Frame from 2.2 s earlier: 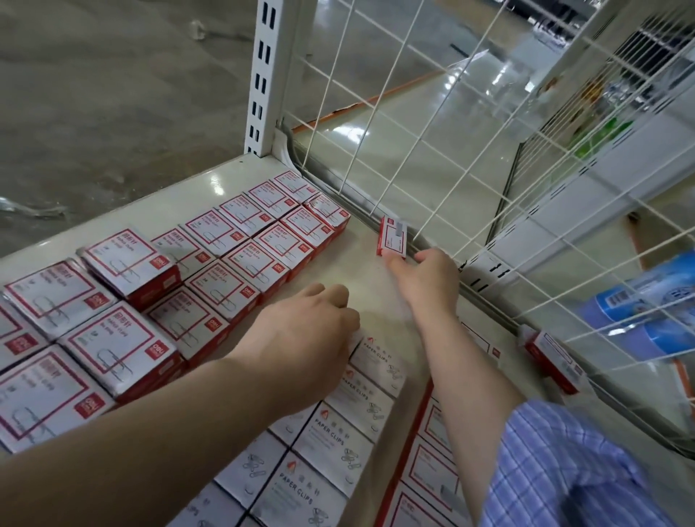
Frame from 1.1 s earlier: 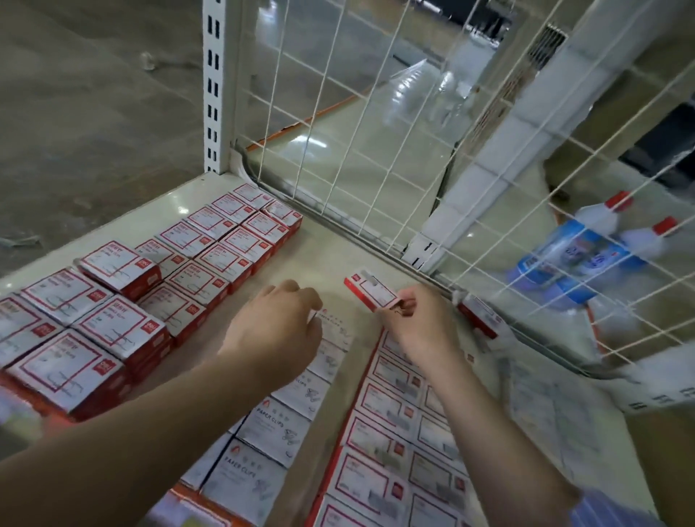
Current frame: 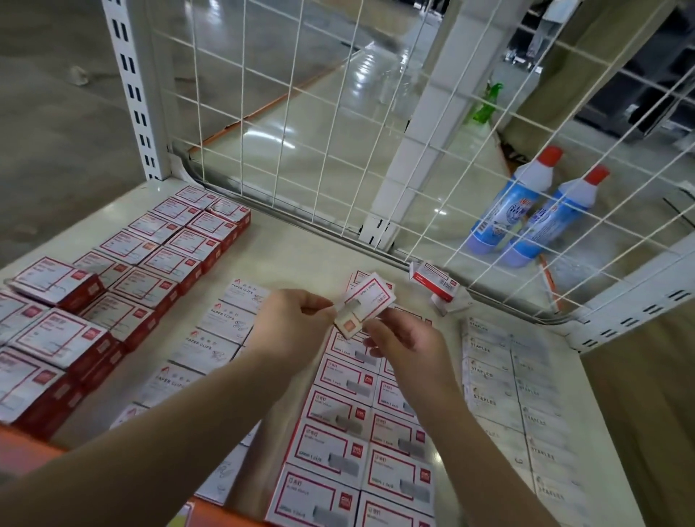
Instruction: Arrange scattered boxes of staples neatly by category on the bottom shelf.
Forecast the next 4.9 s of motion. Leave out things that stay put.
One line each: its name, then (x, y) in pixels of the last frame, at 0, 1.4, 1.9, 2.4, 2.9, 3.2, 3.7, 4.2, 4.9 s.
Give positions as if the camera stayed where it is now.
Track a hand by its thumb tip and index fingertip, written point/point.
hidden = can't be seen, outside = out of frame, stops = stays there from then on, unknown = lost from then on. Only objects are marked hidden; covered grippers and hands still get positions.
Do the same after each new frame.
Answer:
red and white staple box: (363, 304) (365, 324) (379, 329) (424, 312) (421, 297) (417, 297) stops
left hand: (332, 301)/(339, 302) (338, 329)/(338, 313) (348, 327)/(348, 306) (380, 330)/(387, 304) (400, 323)/(404, 290) (404, 320)/(409, 290) (406, 313)/(409, 287) (405, 308)/(408, 284) (391, 302)/(396, 283)
right hand: (364, 319)/(362, 307) (376, 342)/(379, 297) (384, 345)/(395, 306) (431, 329)/(434, 301) (428, 308)/(423, 297) (423, 302)/(418, 305) (422, 303)/(419, 294) (437, 297)/(435, 288) (442, 292)/(447, 288)

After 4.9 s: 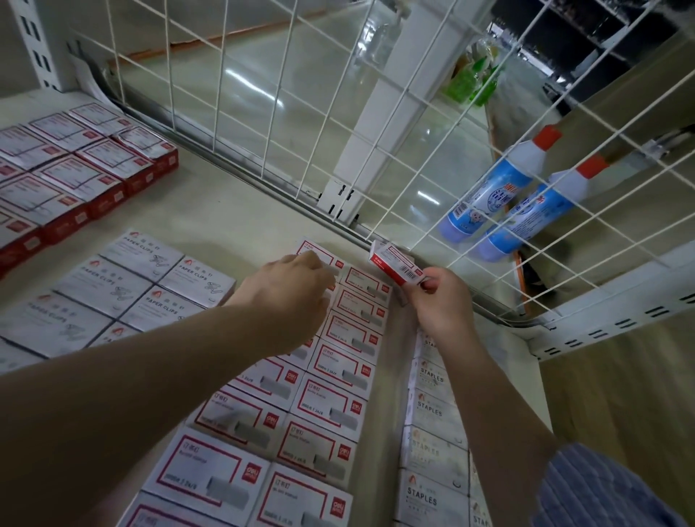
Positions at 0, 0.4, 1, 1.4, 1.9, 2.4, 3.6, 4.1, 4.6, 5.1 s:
red and white staple box: (396, 264) (395, 276) (316, 324) (304, 342) (298, 336) (296, 321) (338, 280) (351, 240) (337, 239) (331, 239)
left hand: (335, 284)/(347, 262) (331, 278)/(336, 251) (287, 285)/(290, 285) (280, 301)/(289, 292) (280, 297)/(273, 326) (272, 302)/(276, 291) (288, 294)/(304, 261) (308, 277)/(320, 253) (301, 261)/(309, 258) (297, 253)/(306, 249)
right hand: (403, 279)/(409, 275) (397, 295)/(407, 277) (331, 344)/(346, 300) (339, 325)/(331, 318) (320, 341)/(319, 324) (316, 342)/(333, 294) (351, 306)/(353, 280) (363, 252)/(362, 242) (349, 250)/(345, 243) (341, 252)/(342, 227)

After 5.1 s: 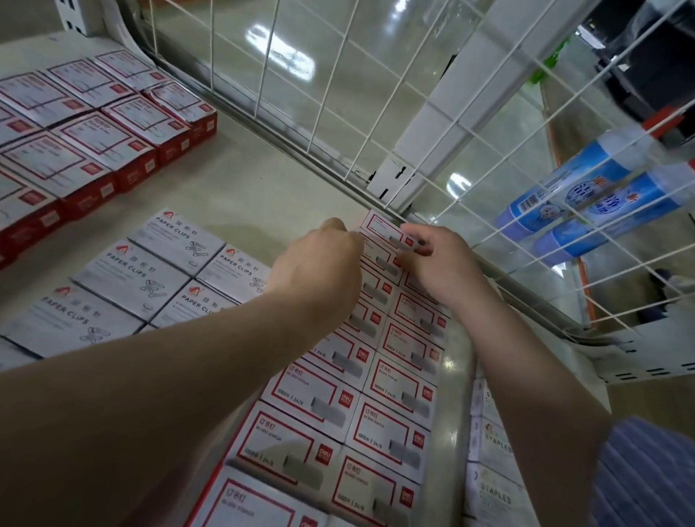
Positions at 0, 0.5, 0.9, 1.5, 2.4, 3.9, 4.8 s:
white staple box: hidden hidden hidden (473, 294) (482, 294) (397, 376) (407, 353)
left hand: (351, 246)/(358, 241) (352, 249)/(358, 247) (363, 257)/(369, 236) (427, 326)/(447, 287) (430, 315)/(446, 279) (374, 353)/(366, 370) (371, 345)/(376, 337)
right hand: (397, 247)/(397, 216) (393, 244)/(394, 217) (403, 241)/(406, 215) (486, 294)/(480, 280) (460, 293)/(476, 300) (428, 392)/(438, 329) (450, 366)/(463, 346)

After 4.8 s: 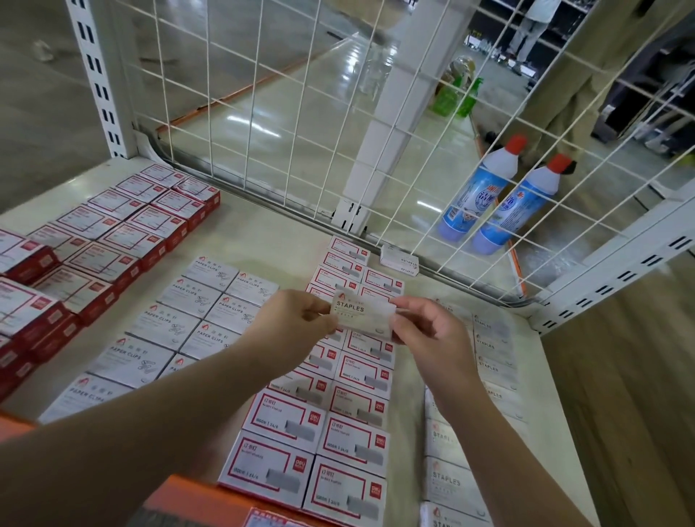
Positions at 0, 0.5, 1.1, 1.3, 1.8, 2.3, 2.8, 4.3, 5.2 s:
white staple box: (363, 315) (354, 314) (364, 315) (391, 322) (465, 319) (504, 303) (468, 298) (454, 295) hidden
left hand: (337, 311)/(343, 310) (325, 312)/(329, 294) (320, 308)/(325, 281) (318, 315)/(325, 296) (367, 324)/(373, 309) (439, 358)/(439, 342) (441, 338)/(439, 321) (438, 311)/(436, 298) (385, 287)/(384, 268)
right hand: (387, 315)/(388, 298) (365, 337)/(373, 299) (379, 339)/(384, 305) (403, 348)/(406, 318) (477, 341)/(479, 318) (508, 321)/(506, 309) (473, 305)/(470, 296) (459, 308)/(459, 287) (420, 271)/(421, 252)

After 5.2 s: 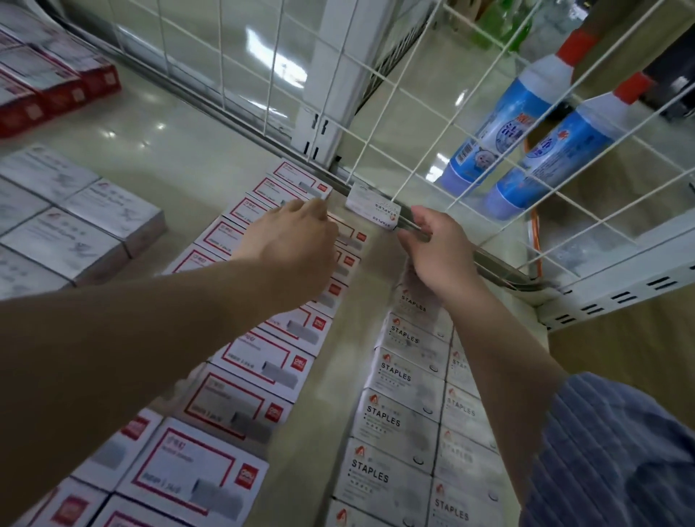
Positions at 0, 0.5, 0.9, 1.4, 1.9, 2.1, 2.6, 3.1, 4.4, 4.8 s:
white staple box: (372, 205) (372, 207) (400, 229) (395, 314) (406, 324) (419, 303) (427, 329) (420, 336) (467, 325) (511, 298)
left hand: (335, 237)/(343, 211) (333, 237)/(341, 210) (335, 243)/(341, 219) (368, 273)/(367, 282) (368, 299)/(370, 309) (379, 286)/(383, 292) (403, 285)/(407, 252) (378, 295)/(381, 284) (404, 313)/(412, 279) (431, 312)/(439, 283)
right hand: (398, 224)/(406, 200) (375, 218)/(382, 205) (411, 242)/(419, 220) (417, 333)/(417, 282) (417, 349)/(437, 299) (425, 332)/(420, 307) (424, 352)/(425, 338) (450, 342)/(456, 319) (469, 347)/(481, 311) (514, 313)/(515, 296)

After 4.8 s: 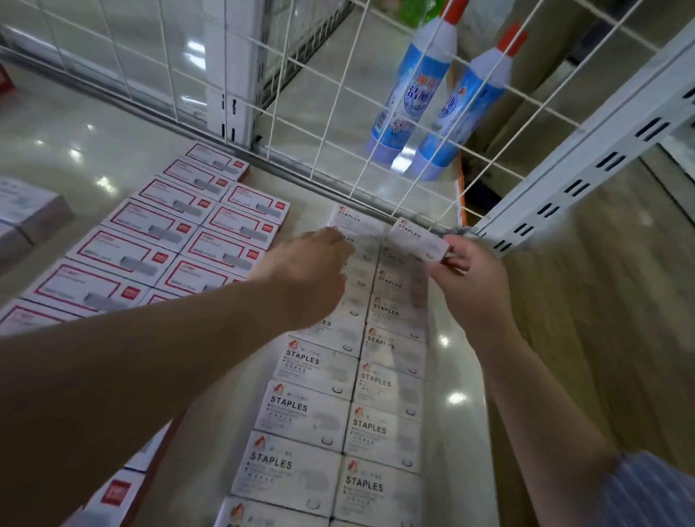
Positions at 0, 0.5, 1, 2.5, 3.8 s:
white staple box: (418, 240) (409, 238) (402, 237) (397, 237) (407, 243)
left hand: (347, 263)/(357, 238) (349, 251)/(350, 233) (357, 242)/(353, 228) (364, 230)/(364, 209) (317, 284)/(329, 283)
right hand: (426, 255)/(425, 240) (422, 252)/(429, 228) (402, 242)/(406, 221) (394, 247)/(394, 230) (398, 307)/(397, 293)

